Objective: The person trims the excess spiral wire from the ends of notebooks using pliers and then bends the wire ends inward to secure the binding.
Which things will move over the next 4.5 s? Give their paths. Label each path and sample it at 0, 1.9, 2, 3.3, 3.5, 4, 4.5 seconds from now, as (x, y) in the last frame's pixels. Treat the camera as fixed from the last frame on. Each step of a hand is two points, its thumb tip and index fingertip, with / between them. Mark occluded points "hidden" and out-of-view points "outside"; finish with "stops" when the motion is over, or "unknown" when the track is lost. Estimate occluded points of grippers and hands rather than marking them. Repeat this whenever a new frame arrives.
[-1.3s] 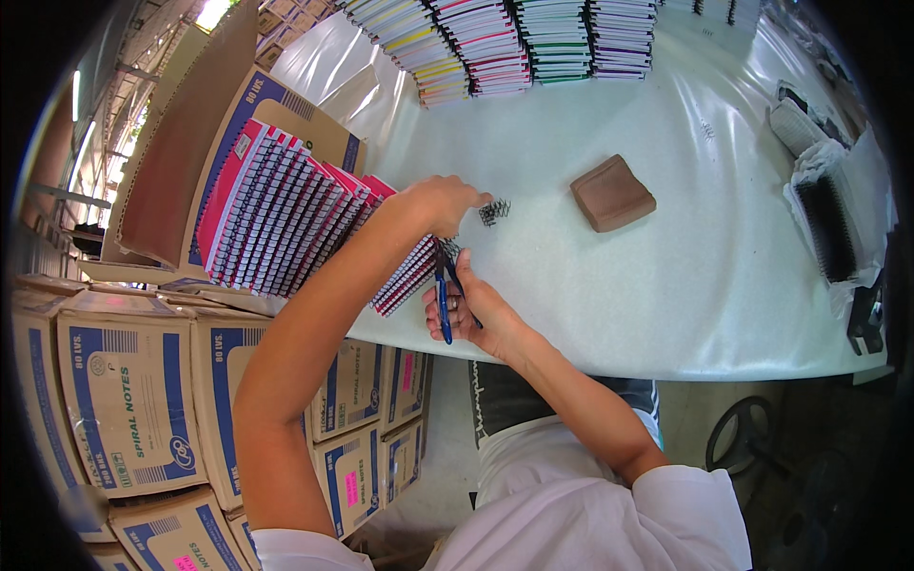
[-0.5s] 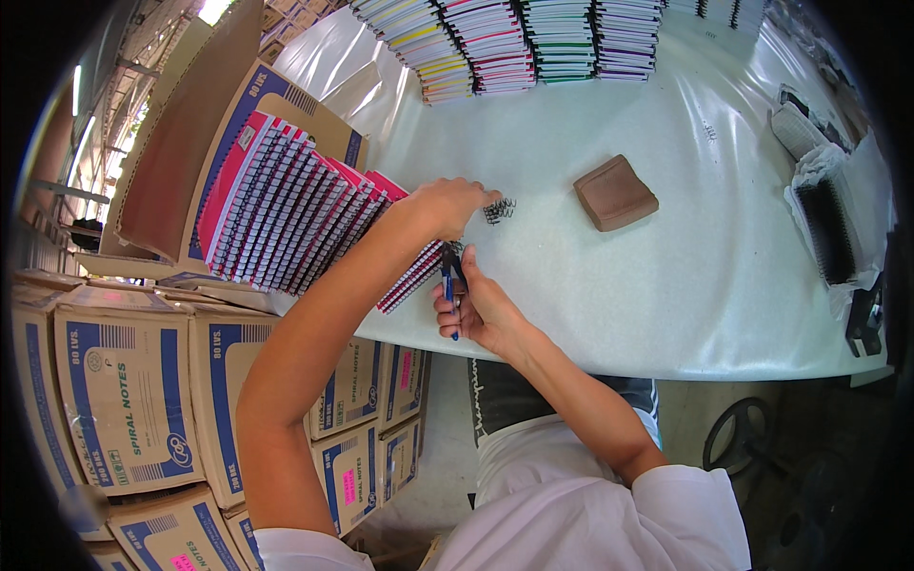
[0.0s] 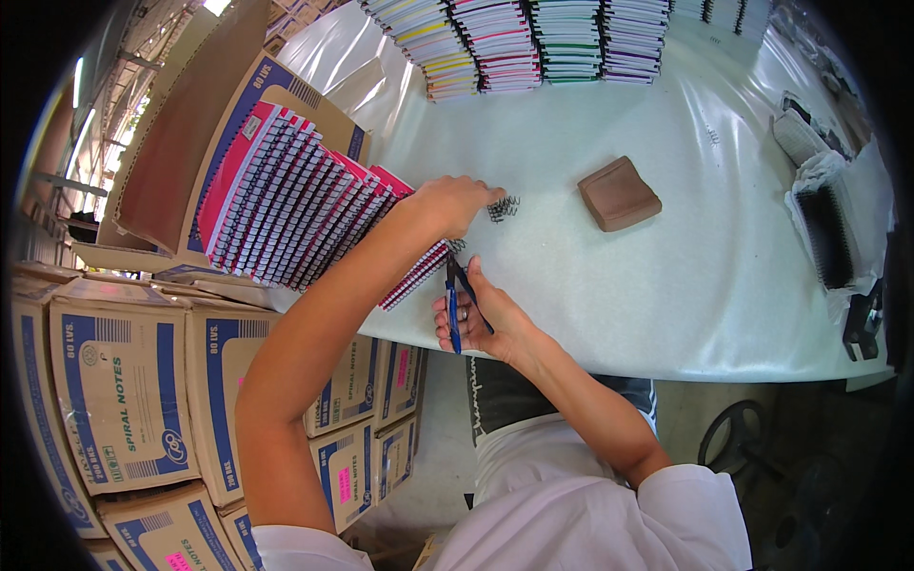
blue-handled pliers: (458, 294) (590, 229) (590, 229) (590, 229) (590, 229) (590, 229) (539, 283)
bunch of black spiral wire offcuts: (503, 208) (503, 208) (503, 208) (794, 97) (791, 106) hidden hidden
left hand: (452, 221)/(500, 195) (476, 339)/(441, 291) (489, 343)/(449, 291) (413, 326)/(358, 311) (398, 318)/(346, 313) (412, 302)/(377, 295) (414, 285)/(358, 268)
right hand: (476, 254)/(438, 306) (468, 135)/(463, 119) (475, 125)/(473, 111) (780, 97)/(788, 95) (803, 115)/(806, 115) (638, 218)/(647, 191) (578, 305)/(550, 284)

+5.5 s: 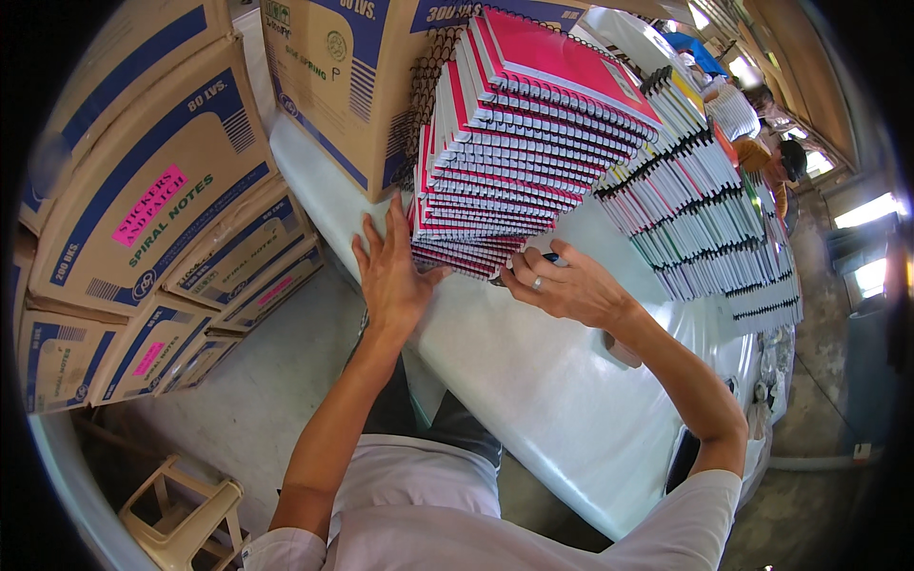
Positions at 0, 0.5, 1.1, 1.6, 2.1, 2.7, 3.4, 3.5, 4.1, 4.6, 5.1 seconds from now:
blue-handled pliers: (526, 270) (500, 290) (510, 308) (500, 298) (497, 313) (507, 293) (500, 289) (499, 306) (512, 286) (504, 283) (558, 267)
left hand: (443, 271)/(393, 196) (447, 273)/(393, 200) (437, 265)/(435, 213) (645, 143)/(643, 114) (691, 143)/(667, 112) (670, 128)/(651, 93) (673, 130)/(650, 108) (683, 134)/(656, 118) (685, 139)/(650, 107) (673, 131)/(634, 100) (639, 109)/(625, 87)
right hand: (534, 282)/(507, 271) (512, 316)/(519, 281) (500, 324)/(528, 311) (493, 310)/(514, 303) (508, 295)/(482, 315) (497, 306)/(522, 299) (493, 300)/(501, 312) (506, 296)/(492, 316) (502, 303)/(528, 295) (492, 296)/(500, 308) (567, 282)/(566, 258)

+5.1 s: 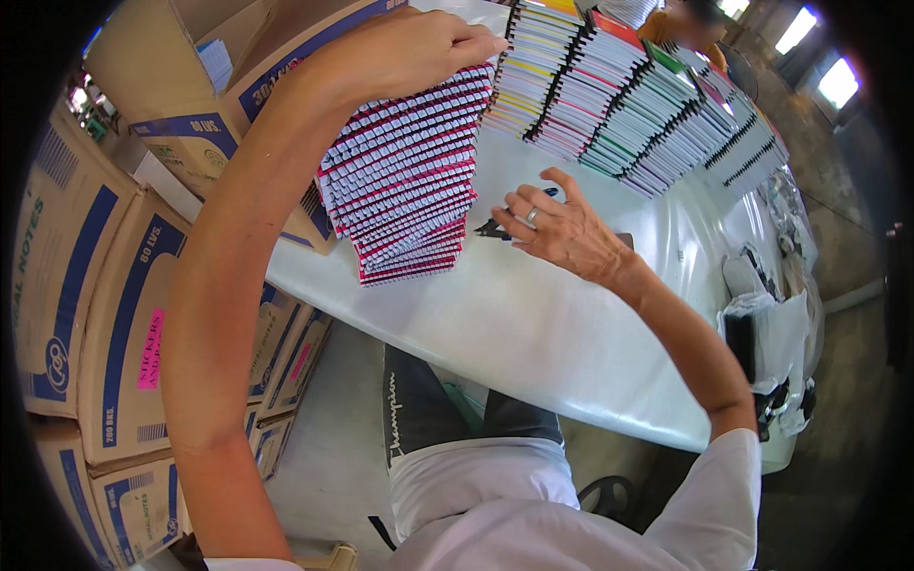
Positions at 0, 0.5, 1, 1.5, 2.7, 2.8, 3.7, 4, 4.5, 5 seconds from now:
blue-handled pliers: (504, 227) (500, 201) (500, 208) (475, 251) (491, 216) (495, 216) (490, 222) (501, 205) (498, 210) (512, 197)
left hand: (481, 50)/(468, 36) (499, 48)/(478, 72) (497, 34)/(480, 64) (516, 31)/(505, 59) (490, 45)/(471, 69) (501, 38)/(480, 64) (492, 42)/(467, 68) (497, 38)/(475, 56) (511, 45)/(503, 62) (529, 40)/outside
right hand: (521, 236)/(506, 216) (510, 219)/(496, 217) (508, 224)/(483, 220) (508, 257)/(492, 245) (512, 227)/(486, 213) (518, 224)/(491, 215) (513, 230)/(489, 212) (516, 215)/(487, 208) (517, 219)/(491, 209) (536, 193)/(504, 192)

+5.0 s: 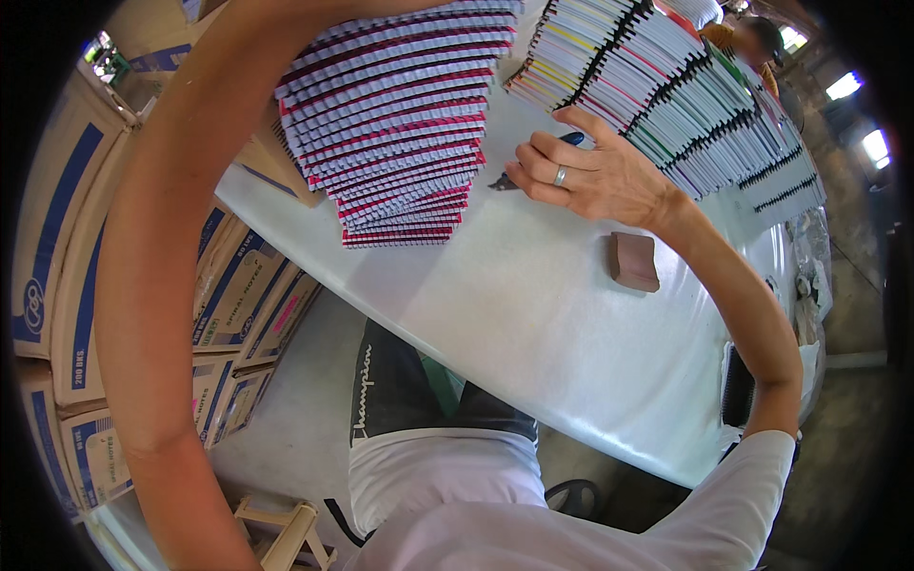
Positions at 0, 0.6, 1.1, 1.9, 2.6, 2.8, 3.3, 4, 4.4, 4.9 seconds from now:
blue-handled pliers: (524, 171) (503, 165) (501, 146) (512, 154) (487, 177) (512, 162) (515, 155) (519, 146) (510, 154) (500, 150)
left hand: outside (534, 20)/outside (520, 49)/outside (423, 202)/(381, 153) (431, 189)/(391, 139) (434, 189)/(395, 137) (429, 189)/(401, 138) (432, 181)/(392, 131) (432, 180)/(390, 134) (424, 179)/(374, 132)
right hand: (553, 171)/(516, 163) (537, 163)/(505, 159) (519, 150)/(489, 155) (531, 162)/(521, 166) (533, 193)/(535, 188) (536, 171)/(516, 158) (522, 164)/(507, 160) (534, 155)/(498, 149) (540, 163)/(499, 143) (534, 165)/(505, 140)

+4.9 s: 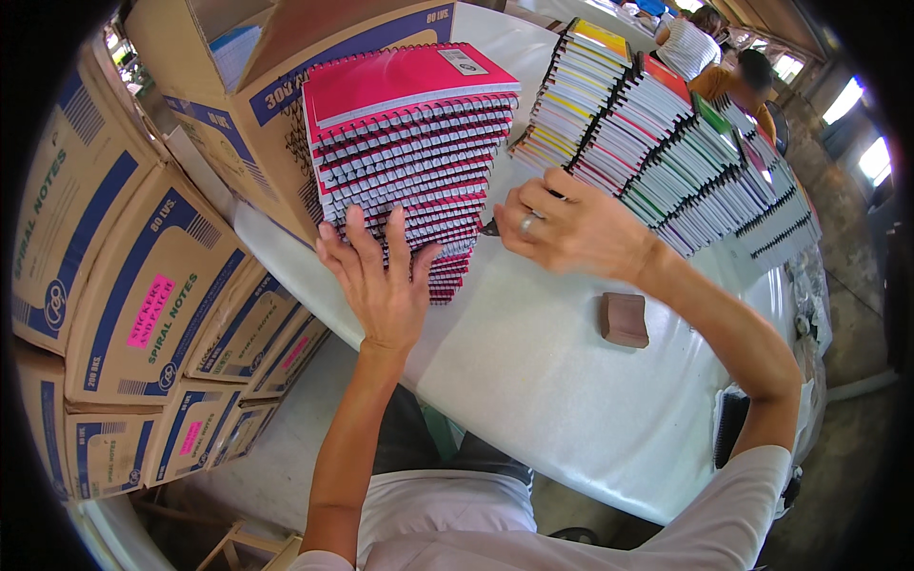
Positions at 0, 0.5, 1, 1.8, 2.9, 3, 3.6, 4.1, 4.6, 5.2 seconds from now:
blue-handled pliers: (503, 224) (522, 205) (525, 206) (510, 205) (529, 195) (530, 193) (510, 207) (539, 179) (528, 204) (534, 166)
left hand: (437, 245)/(396, 205) (435, 240)/(379, 200) (437, 238)/(390, 200) (434, 232)/(380, 193) (440, 226)/(368, 174) (439, 225)/(370, 173) (436, 226)/(365, 176) (448, 218)/(373, 160) (457, 206)/(380, 139) (451, 208)/(371, 137)
right hand: (532, 238)/(508, 216) (539, 218)/(516, 209) (535, 214)/(498, 207) (540, 211)/(510, 197) (551, 206)/(518, 192) (551, 201)/(516, 191) (561, 230)/(548, 206) (549, 194)/(520, 186) (562, 202)/(532, 178) (552, 176)/(531, 168)

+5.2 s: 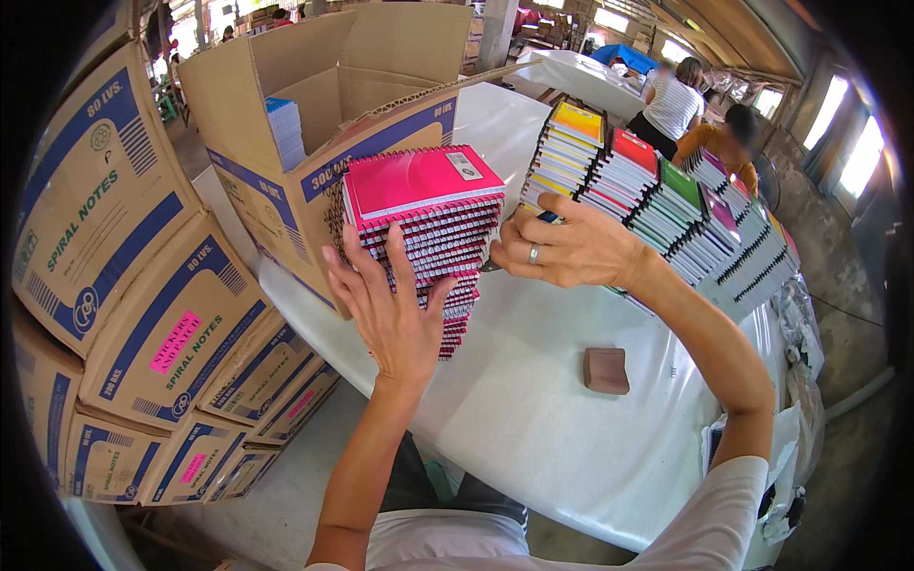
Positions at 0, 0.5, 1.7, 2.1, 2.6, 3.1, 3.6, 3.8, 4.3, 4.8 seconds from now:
blue-handled pliers: (514, 246) (499, 231) (522, 243) (522, 248) (527, 250) (526, 257) (508, 265) (510, 261) (524, 235) (521, 229)
left hand: (451, 280)/(393, 225) (455, 280)/(390, 227) (445, 274)/(371, 225) (447, 273)/(392, 223) (465, 174)/(456, 144) (465, 176)/(448, 159) (464, 175)/(444, 157) (465, 180)/(448, 164) stops
right hand: (528, 253)/(512, 248) (516, 254)/(502, 251) (534, 250)/(506, 246) (537, 249)/(504, 249) (540, 248)/(506, 253) (537, 255)/(503, 255) (550, 281)/(531, 254) (542, 262)/(523, 241) (537, 235)/(506, 226) (537, 226)/(509, 219)

